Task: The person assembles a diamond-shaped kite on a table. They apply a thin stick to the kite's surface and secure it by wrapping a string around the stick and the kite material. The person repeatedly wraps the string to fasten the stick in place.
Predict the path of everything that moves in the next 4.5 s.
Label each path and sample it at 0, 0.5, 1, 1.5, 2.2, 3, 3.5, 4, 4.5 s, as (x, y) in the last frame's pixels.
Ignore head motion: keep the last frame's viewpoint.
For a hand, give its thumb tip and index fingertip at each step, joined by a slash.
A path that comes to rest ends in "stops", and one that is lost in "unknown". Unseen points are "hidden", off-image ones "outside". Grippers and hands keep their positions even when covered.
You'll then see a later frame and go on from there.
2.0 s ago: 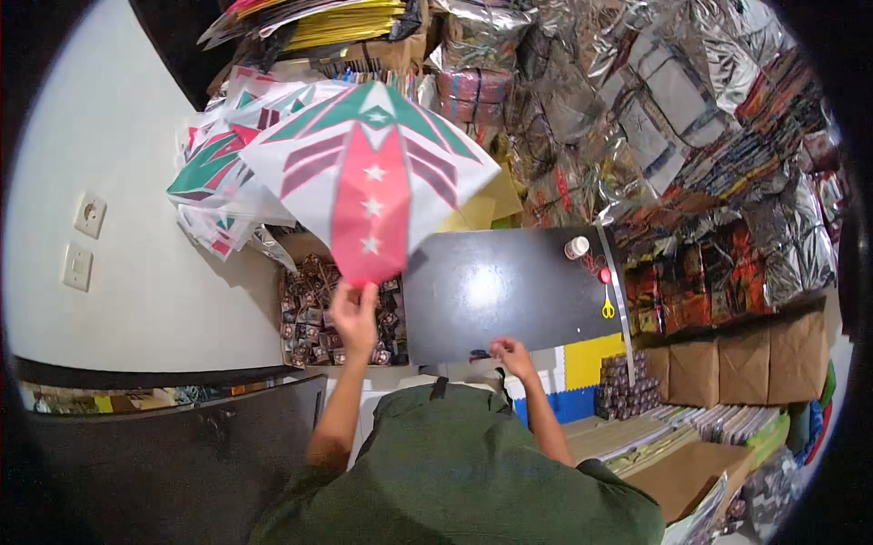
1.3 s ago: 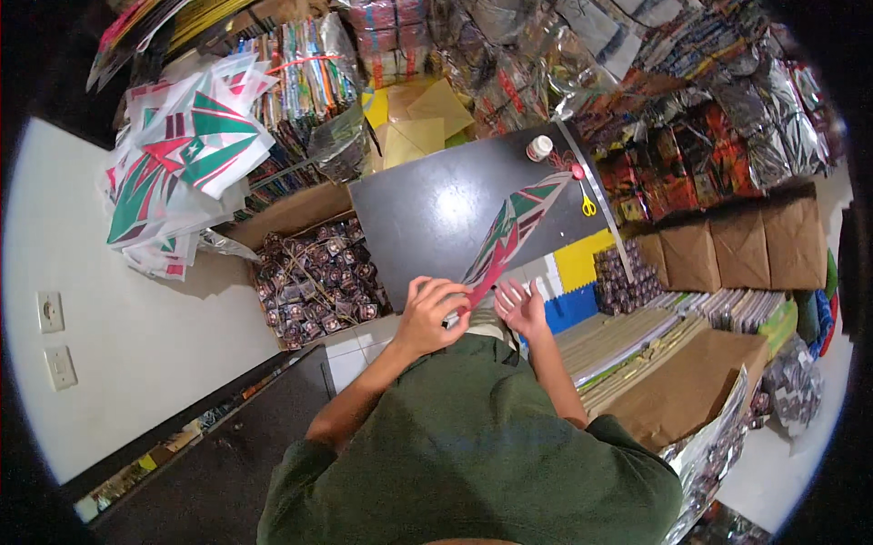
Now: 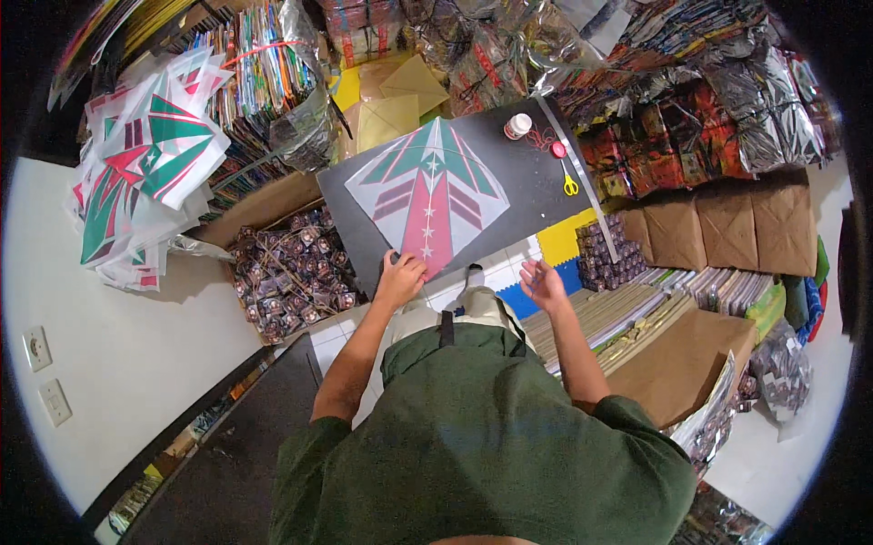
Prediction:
diamond-shaped white kite with red and green star pattern: (430, 191) (426, 197) (426, 197) (425, 197) (412, 206) (414, 203) stops
left hand: (421, 281)/(424, 269) (412, 309)/(403, 297) (472, 291)/(464, 283) (457, 261)/(432, 236) (402, 254)/(377, 229) (466, 227)/(463, 199) (459, 222)/(461, 194) stops
right hand: (540, 258)/(530, 259) (523, 141)/(522, 124) (506, 138)/(511, 132) (520, 132)/(521, 125) (521, 226)/(523, 217) (502, 220)/(501, 205) (496, 205)/(495, 190) stops

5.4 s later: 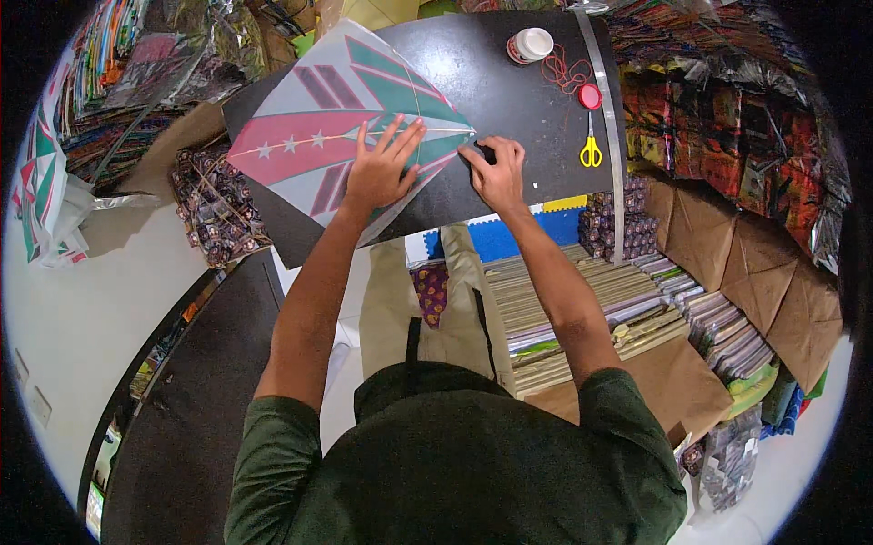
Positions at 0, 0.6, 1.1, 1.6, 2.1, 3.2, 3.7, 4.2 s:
right hand: (473, 162)/(462, 148) (454, 168)/(461, 151) (455, 168)/(463, 151) (451, 176)/(451, 157) (448, 182)/(445, 162) (532, 56)/(539, 44) stops

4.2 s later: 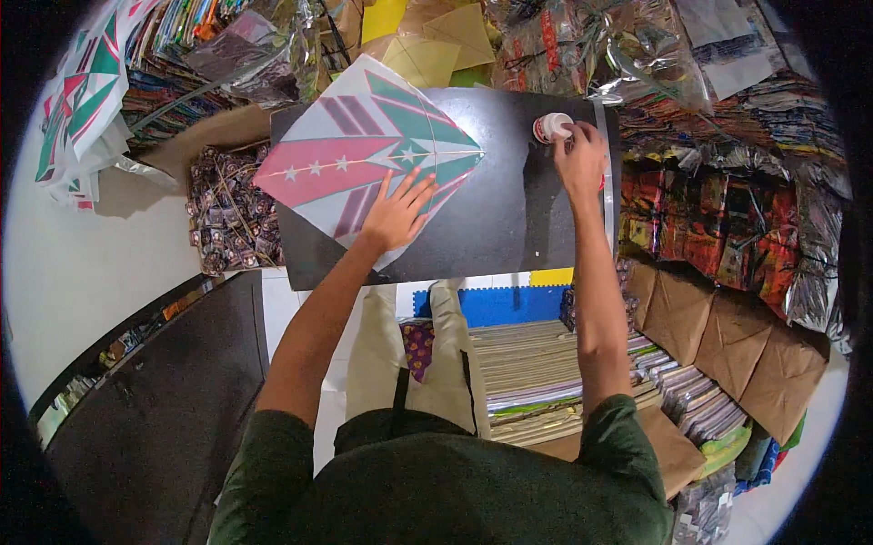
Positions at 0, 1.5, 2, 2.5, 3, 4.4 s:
right hand: (555, 136)/(563, 126) (457, 211)/(454, 191) (450, 222)/(446, 201) (453, 218)/(448, 197) (446, 229)/(440, 207) (467, 198)/(465, 178)

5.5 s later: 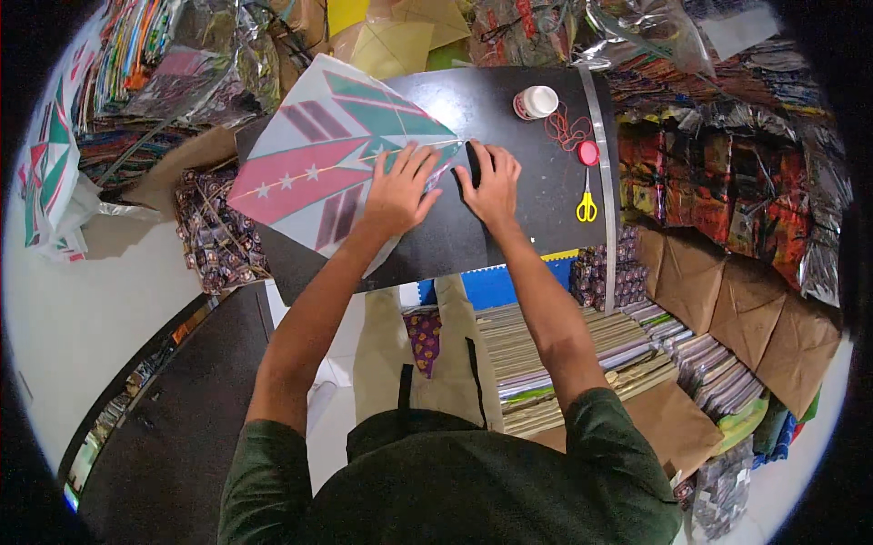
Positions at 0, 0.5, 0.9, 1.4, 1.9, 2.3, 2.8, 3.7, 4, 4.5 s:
left hand: (436, 193)/(435, 154) (450, 176)/(446, 139) (448, 176)/(447, 139) unknown
right hand: (457, 168)/(474, 141) (456, 168)/(465, 142) (456, 167)/(462, 143) (455, 169)/(462, 143) (450, 176)/(455, 152) (446, 184)/(453, 159) (442, 198)/(445, 174) (537, 103)/(550, 100) (460, 176)/(462, 154) (450, 185)/(454, 166)

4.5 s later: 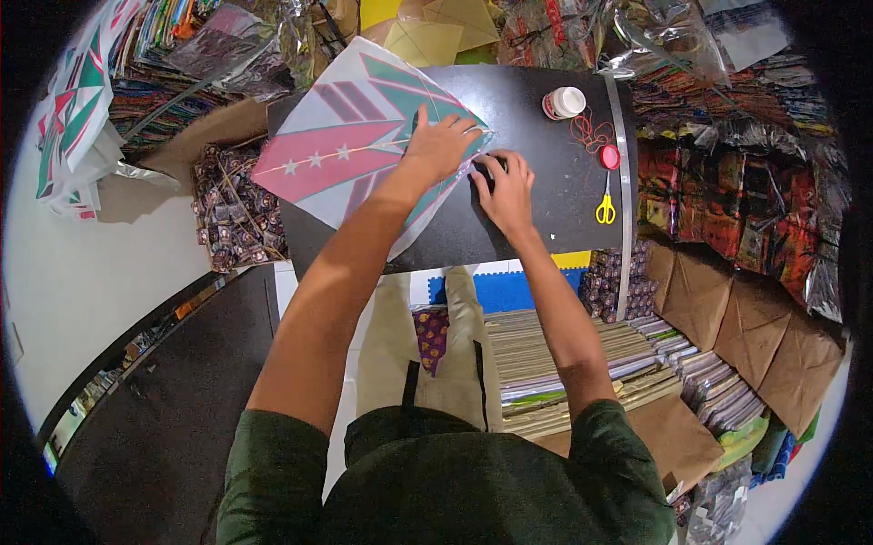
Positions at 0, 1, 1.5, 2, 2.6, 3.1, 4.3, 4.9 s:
left hand: (457, 150)/(476, 132) (453, 146)/(478, 129) (451, 146)/(477, 130) (456, 141)/(476, 130) (459, 142)/(478, 131) (457, 140)/(477, 131) (455, 141)/(475, 132) (425, 217)/(427, 182)
right hand: (476, 177)/(481, 159) (451, 208)/(456, 186) (443, 218)/(447, 197) (439, 221)/(445, 200) (441, 217)/(449, 197) (444, 209)/(453, 192) (492, 178)/(507, 161) (561, 108)/(568, 106)

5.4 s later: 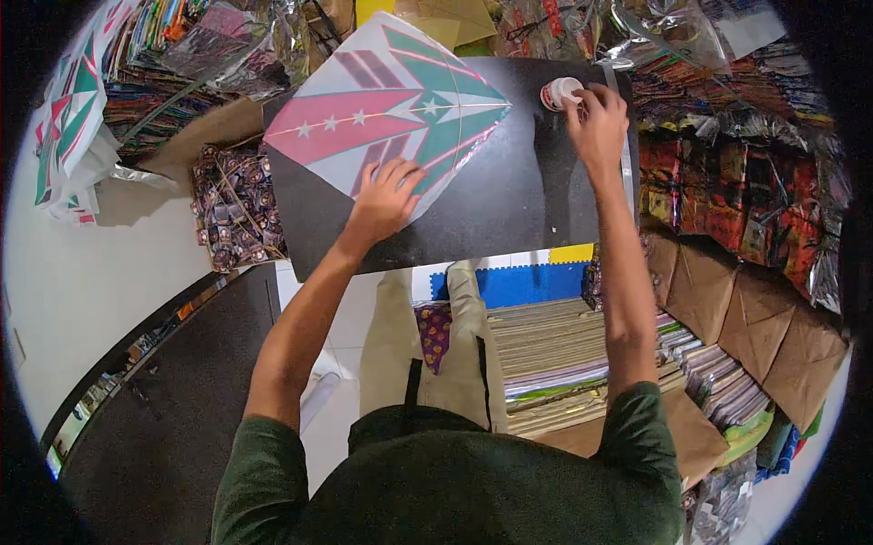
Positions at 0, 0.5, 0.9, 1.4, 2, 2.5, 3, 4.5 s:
left hand: (419, 203)/(425, 173) (430, 242)/(432, 204) stops
right hand: (564, 104)/(574, 100) (458, 200)/(460, 179) (457, 200)/(458, 175) (458, 200)/(456, 176) (457, 201)/(453, 182) (455, 206)/(449, 191) (456, 208)/(446, 191) (456, 202)/(458, 177)

